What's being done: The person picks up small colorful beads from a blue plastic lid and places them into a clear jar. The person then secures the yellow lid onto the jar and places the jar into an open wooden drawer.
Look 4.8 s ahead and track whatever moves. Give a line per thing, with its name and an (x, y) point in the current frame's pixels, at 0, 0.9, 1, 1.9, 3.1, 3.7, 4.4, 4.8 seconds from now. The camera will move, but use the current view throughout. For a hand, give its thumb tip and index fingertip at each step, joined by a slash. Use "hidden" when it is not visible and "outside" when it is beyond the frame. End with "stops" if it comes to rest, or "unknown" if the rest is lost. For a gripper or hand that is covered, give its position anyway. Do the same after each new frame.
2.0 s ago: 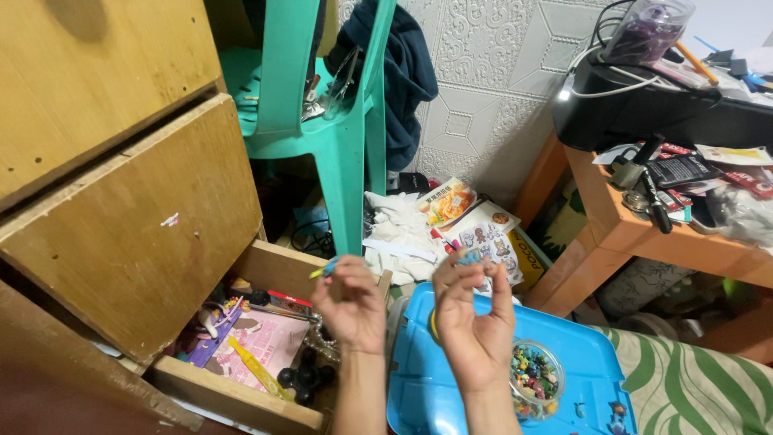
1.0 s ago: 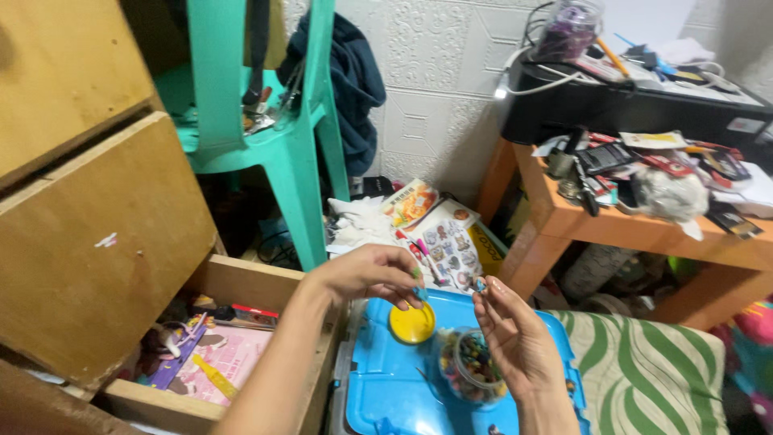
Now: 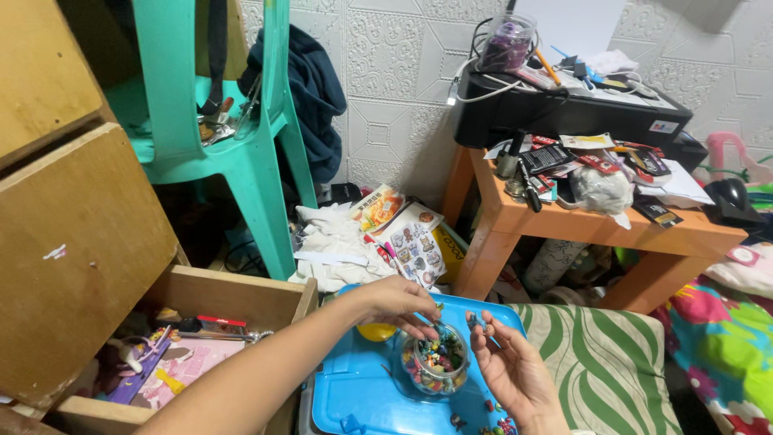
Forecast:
small light blue figurine: (478, 323) (480, 322) (479, 322) (453, 327) (225, 285) (221, 305) (228, 339) (249, 328)
tiny brown figurine: (470, 317) (471, 317) (471, 317) (460, 332) (423, 321) (436, 310) hidden hidden
left hand: (433, 312)/(435, 316) (433, 316)/(440, 314) (433, 317)/(441, 315) (445, 338)/(450, 321) (213, 281)/(225, 275) (211, 301)/(225, 294) (223, 349)/(240, 325) (247, 334)/(265, 318)
right hand: (499, 324)/(484, 316) (500, 325)/(486, 316) (499, 325)/(485, 317) (472, 332)/(461, 317) (433, 322)/(422, 319) (449, 318)/(438, 308) (393, 334)/(383, 317) (424, 317)/(416, 305)

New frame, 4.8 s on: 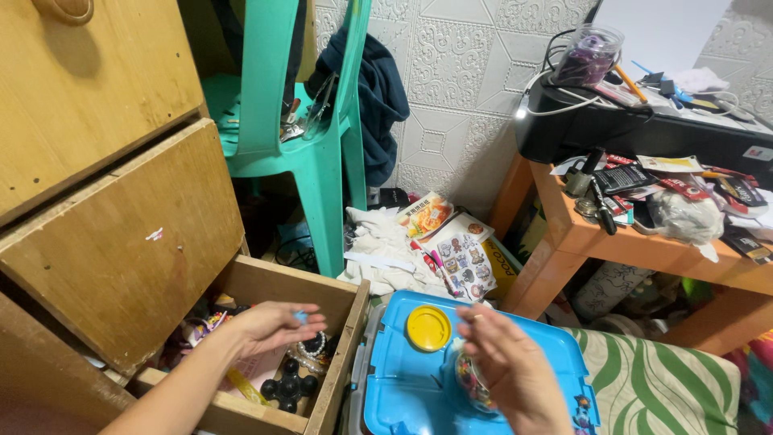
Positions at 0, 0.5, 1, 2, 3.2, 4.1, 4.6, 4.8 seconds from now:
small light blue figurine: (301, 317) (392, 292) (479, 297) hidden hidden hidden hidden hidden
left hand: (300, 322)/(315, 309) (391, 296)/(401, 295) (475, 310)/(490, 293) (528, 338)/(537, 325) (420, 229)/(426, 208) (294, 254)/(287, 240) (484, 328)/(486, 308) (467, 291)/(466, 271)
right hand: (485, 324)/(474, 311) (584, 326)/(573, 315) (571, 336)/(564, 316) (575, 339)/(572, 322) (549, 394)/(546, 383) (598, 344)/(593, 328) (515, 335)/(507, 318) (555, 335)/(545, 317)

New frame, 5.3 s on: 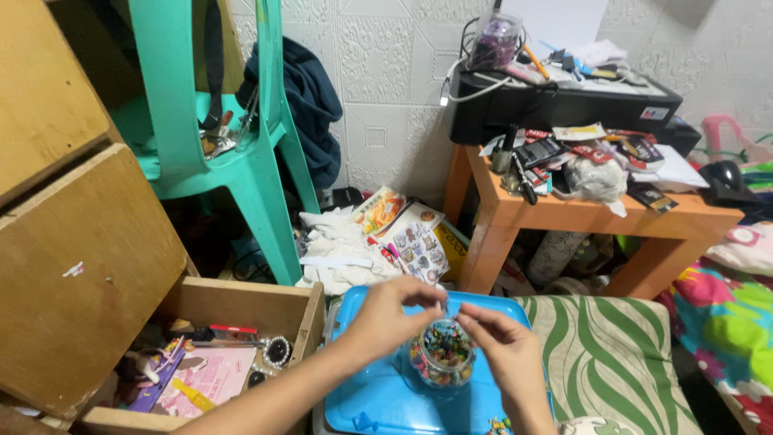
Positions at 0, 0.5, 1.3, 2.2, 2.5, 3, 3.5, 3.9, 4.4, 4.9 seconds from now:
small yellow and tan figurine: hidden hidden hidden (398, 302) (322, 297) (302, 303) (381, 334) (406, 337) hidden hidden
small bright yellow figurine: hidden hidden hidden (502, 339) (487, 327) (479, 327) (410, 335) (435, 328) hidden hidden
left hand: (439, 314)/(441, 297) (486, 401)/(489, 389) outside/(496, 417) (395, 295)/(404, 290) (310, 292)/(324, 288) (289, 295)/(303, 289) (368, 324)/(381, 322) (394, 336)/(405, 328) (455, 326)/(451, 310) outside
right hand: (466, 321)/(464, 307) (520, 358)/(522, 348) (512, 400)/(509, 387) (518, 341)/(502, 334) (501, 332)/(488, 327) (492, 326)/(480, 328) (423, 328)/(413, 336) (450, 322)/(437, 326) (475, 315)/(478, 314) (528, 403)/(535, 392)

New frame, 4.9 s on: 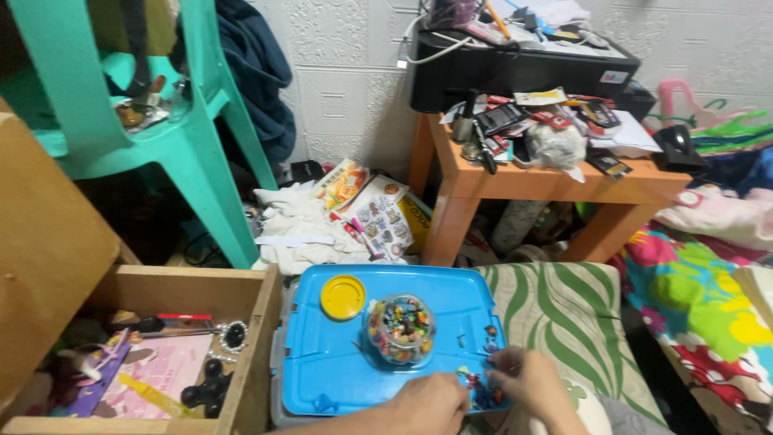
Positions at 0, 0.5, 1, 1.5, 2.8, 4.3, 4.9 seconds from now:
tiny yellow-green figurine: hidden (465, 370) (462, 371) (460, 372) hidden (398, 318) (382, 303)
small red figurine: (471, 378) (471, 378) (460, 370) (465, 330) (361, 295) (408, 319) (392, 317)
left hand: (456, 413)/(460, 412) (467, 415)/(459, 405) (454, 410)/(455, 405) (437, 387)/(443, 377) (305, 303)/(316, 296) (395, 323)/(394, 315) (378, 309)/(383, 301)
right hand: (490, 373)/(497, 362) (474, 386)/(478, 372) (457, 379)/(461, 374) (463, 338)/(465, 331) (368, 305)/(366, 289) (421, 327)/(417, 315) (400, 329)/(396, 320)

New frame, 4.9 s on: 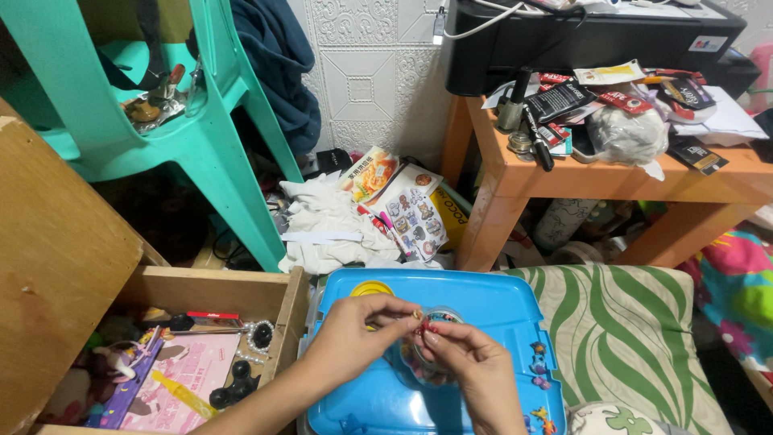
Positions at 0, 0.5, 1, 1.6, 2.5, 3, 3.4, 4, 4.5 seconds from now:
tiny yellow-green figurine: (417, 314) (446, 291) hidden hidden hidden hidden hidden hidden hidden
small blue and purple figurine: (540, 376) (540, 376) (540, 376) (540, 376) hidden hidden (395, 296) (369, 296) (346, 306)
small brown-headed figurine: (537, 350) (537, 350) (537, 350) hidden hidden hidden (540, 327) (374, 281) (348, 299)
left hand: (413, 323)/(417, 312) (444, 301)/(433, 293) (450, 307)/(433, 308) (512, 381)/(513, 371) (495, 394)/(488, 386) (466, 324)/(473, 318) (400, 306)/(401, 295) (359, 297)/(367, 290) (333, 302)/(344, 298)
right hand: (436, 340)/(431, 329) (446, 327)/(433, 315) (452, 339)/(442, 327) (533, 338)/(537, 321) (532, 365)/(526, 345) (521, 352)/(528, 339) (524, 332)/(531, 325) (379, 285)/(369, 269) (347, 306)/(343, 287)

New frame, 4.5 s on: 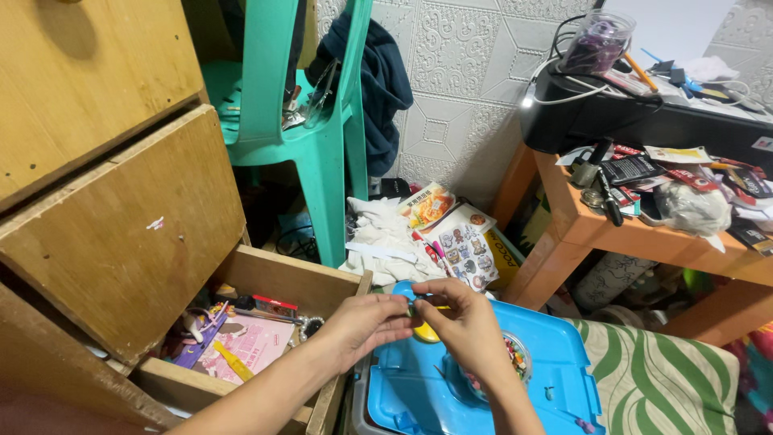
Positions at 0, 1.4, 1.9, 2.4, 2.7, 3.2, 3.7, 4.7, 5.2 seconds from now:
small blue and purple figurine: (409, 309) (418, 309) (419, 311) (419, 312) (419, 316) (417, 328) (415, 327) (417, 329) (473, 315)
small brown-headed figurine: (419, 301) (436, 303) (456, 306) (475, 307) (473, 311) (475, 317) (441, 328) hidden hidden
left hand: (400, 304)/(407, 303) (404, 304)/(414, 301) (407, 300)/(415, 306) (410, 299)/(419, 306) (412, 302)/(422, 312) (413, 315)/(421, 324) (411, 314)/(420, 322) (412, 318)/(422, 325) (460, 307)/(468, 313)
right hand: (419, 306)/(416, 290) (454, 309)/(446, 295) (473, 309)/(464, 296) (483, 320)/(477, 299) (482, 323)/(475, 303) (477, 331)/(471, 302) (439, 341)/(445, 323) (507, 329)/(517, 317) (478, 330)/(479, 317)

